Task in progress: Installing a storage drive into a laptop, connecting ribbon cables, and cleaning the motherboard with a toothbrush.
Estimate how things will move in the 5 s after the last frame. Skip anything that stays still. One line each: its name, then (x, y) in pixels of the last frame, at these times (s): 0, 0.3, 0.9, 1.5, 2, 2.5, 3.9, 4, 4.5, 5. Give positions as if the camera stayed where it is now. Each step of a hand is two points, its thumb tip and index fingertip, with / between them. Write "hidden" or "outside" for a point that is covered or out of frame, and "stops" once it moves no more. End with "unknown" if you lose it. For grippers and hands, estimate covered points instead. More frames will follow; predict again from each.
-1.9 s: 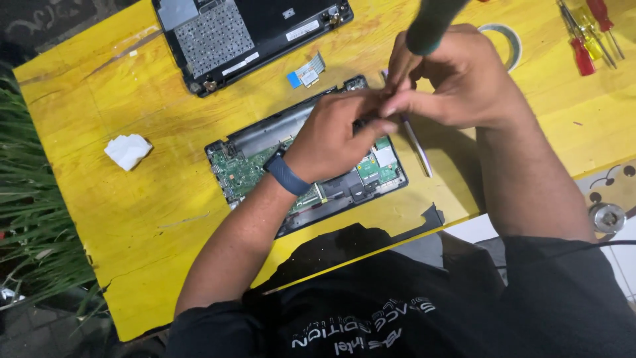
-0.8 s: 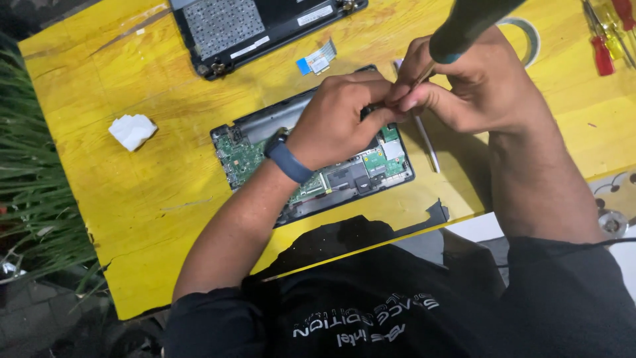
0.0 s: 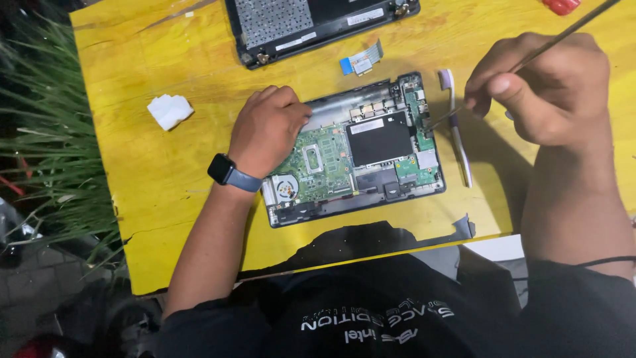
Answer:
long screwdriver with teal and black handle: (537, 53) (539, 49) (526, 53) (512, 71) (524, 85) (491, 99) (448, 124) (454, 123) (496, 122) (501, 140)
left hand: (304, 116)/(309, 112) (305, 113)/(305, 114) (311, 125)/(310, 124) (361, 163)/(357, 155) (371, 163)/(369, 158) (395, 166)/(403, 160) (424, 157)/(417, 156) (420, 156)/(427, 152) (440, 158)/(442, 146) (437, 163)/(446, 156)
right hand: (487, 77)/(472, 86) (501, 62)/(482, 71) (517, 46)/(496, 57) (486, 85)/(465, 86) (489, 98)/(469, 100) (436, 134)/(427, 131) (417, 171)/(422, 151) (434, 165)/(430, 148) (448, 166)/(463, 145) (456, 186)/(467, 149)

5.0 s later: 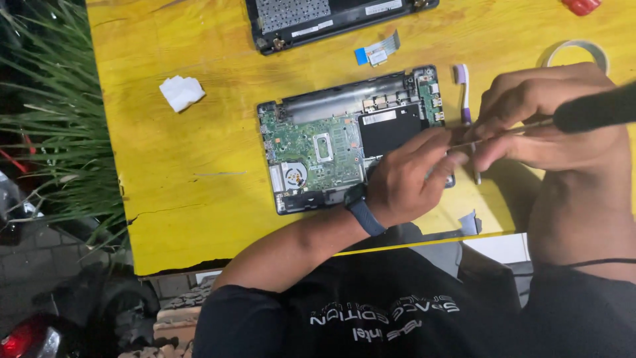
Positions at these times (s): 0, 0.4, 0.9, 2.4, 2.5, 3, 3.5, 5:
long screwdriver with teal and black handle: (522, 129) (514, 121) (515, 127) (518, 117) (508, 129) (621, 39) (530, 89) (484, 48)
left hand: (452, 153)/(461, 147) (447, 150)/(471, 134) (460, 155)/(464, 144) (458, 146)/(447, 149) (461, 150)/(446, 152) (387, 149)/(399, 133) (393, 183)/(402, 148) (367, 171)/(374, 142)
right hand: (473, 174)/(486, 138) (473, 145)/(489, 122) (464, 158)/(486, 129) (476, 137)/(471, 132) (473, 143)/(471, 136) (600, 50)/(591, 40) (529, 96)/(535, 64) (421, 126)/(416, 114)

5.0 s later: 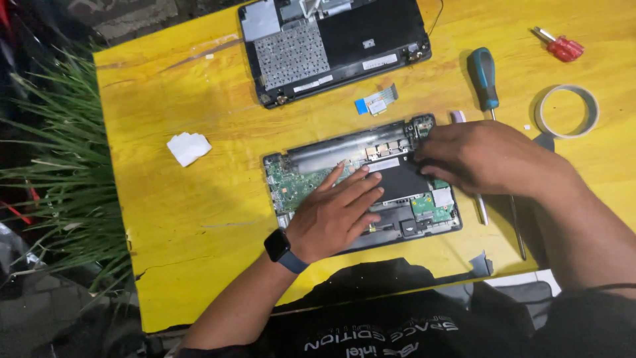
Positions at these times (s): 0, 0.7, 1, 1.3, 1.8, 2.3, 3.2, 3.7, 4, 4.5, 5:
small wireless card with white label: (377, 105) (377, 105) (376, 109) (374, 113) (414, 183) (421, 209) (418, 212) (418, 210) (422, 209) stops
left hand: (376, 219)/(381, 191) (369, 209)/(379, 192) (359, 212)/(362, 205) (309, 174)/(308, 178) (331, 185)/(329, 189) (335, 187)/(333, 190) (336, 187)/(334, 191) (338, 187)/(334, 192) (336, 187)/(336, 190) (339, 190)/(340, 188) (388, 229)/(393, 213)
right hand: (425, 175)/(419, 162) (408, 158)/(402, 150) (372, 113)/(372, 101) (379, 118)/(372, 105) (421, 188)/(415, 177) (420, 207)/(415, 204) (417, 227)/(418, 206) (415, 224)/(417, 208) (427, 228)/(429, 197) (425, 228)/(427, 204) (489, 165)/(493, 155)

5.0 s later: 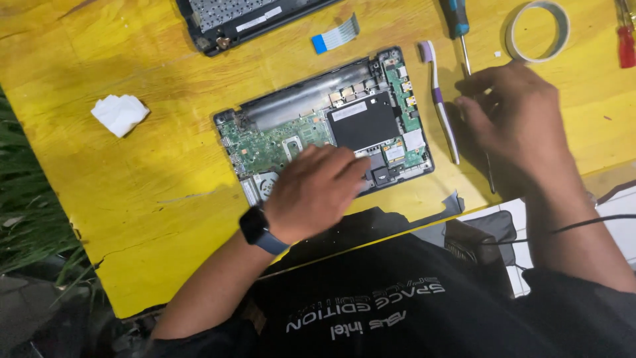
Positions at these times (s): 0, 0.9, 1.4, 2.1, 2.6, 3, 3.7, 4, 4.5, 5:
long screwdriver with teal and black handle: (469, 72) (469, 72) (469, 72) (469, 72) (469, 72) (469, 72) (469, 72) (469, 72) (492, 88) (569, 27)
left hand: (361, 180)/(365, 162) (395, 166)/(389, 150) (394, 164)/(387, 154) (393, 164)/(388, 150) (401, 161)/(390, 150) (401, 163)/(391, 151) (401, 166)/(391, 152) (402, 165)/(393, 149) (403, 164)/(398, 149) (403, 162)/(392, 158)
right hand: (461, 99)/(465, 88) (458, 100)/(455, 94) (457, 101)/(451, 95) (457, 102)/(452, 94) (457, 102)/(451, 93) (455, 101)/(451, 94) (457, 102)/(452, 94) (468, 96)/(463, 85) (488, 101)/(484, 97) (538, 39)/(538, 41)

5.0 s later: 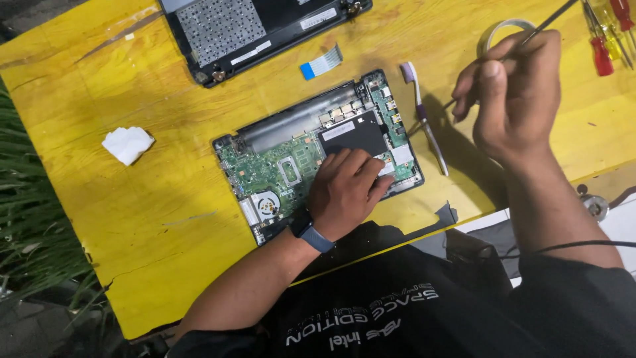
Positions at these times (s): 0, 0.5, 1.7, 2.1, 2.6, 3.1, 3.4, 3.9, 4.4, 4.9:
long screwdriver with teal and black handle: (512, 52) (492, 58) (491, 61) (482, 69) (456, 88) (454, 87) (447, 75) (450, 74) (467, 80) (460, 83)
left hand: (390, 177)/(378, 173) (390, 176)/(375, 176) (389, 178)/(376, 174) (390, 177)/(375, 175) (377, 163)/(382, 145) (407, 118)/(410, 117) (410, 118)/(422, 103) (410, 114)/(420, 107) (419, 118)/(423, 104) (421, 125)/(419, 116)
right hand: (494, 60)/(496, 61) (469, 67)/(476, 65) (466, 74)/(472, 70) (444, 89)/(449, 82) (417, 107)/(408, 105) (418, 112)/(411, 94) (425, 92)/(424, 91) (424, 94)/(422, 70) (435, 89)/(451, 95) (438, 94)/(443, 100)

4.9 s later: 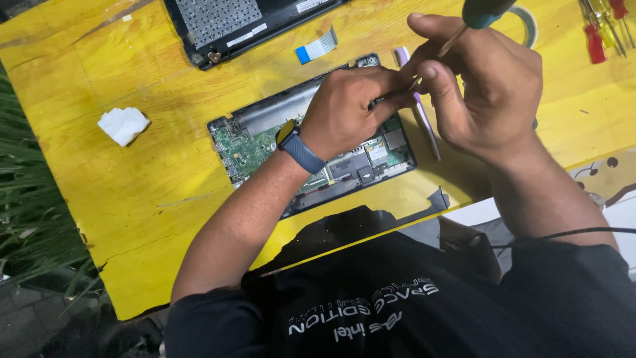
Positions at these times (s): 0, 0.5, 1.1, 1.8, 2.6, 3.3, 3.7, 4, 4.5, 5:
long screwdriver with teal and black handle: (447, 47) (450, 48) (477, 70) (543, 103) (527, 100) (505, 101) (530, 86) (559, 76) (578, 75) (574, 79)
left hand: (413, 101)/(411, 93) (415, 101)/(410, 96) (409, 129)/(417, 104) (387, 144)/(386, 140) (381, 150)/(371, 150) (371, 142)/(378, 138) (367, 138)/(381, 136) (371, 139)/(382, 136) (370, 136)/(382, 132) (371, 136)/(381, 129)
right hand: (426, 61)/(432, 71) (429, 63)/(435, 74) (450, 79)/(442, 53) (519, 106)/(517, 54) (496, 104)/(481, 83) (482, 107)/(467, 67) (503, 91)/(489, 49) (540, 77)/(524, 36) (566, 79)/(550, 36) (563, 83)/(549, 42)

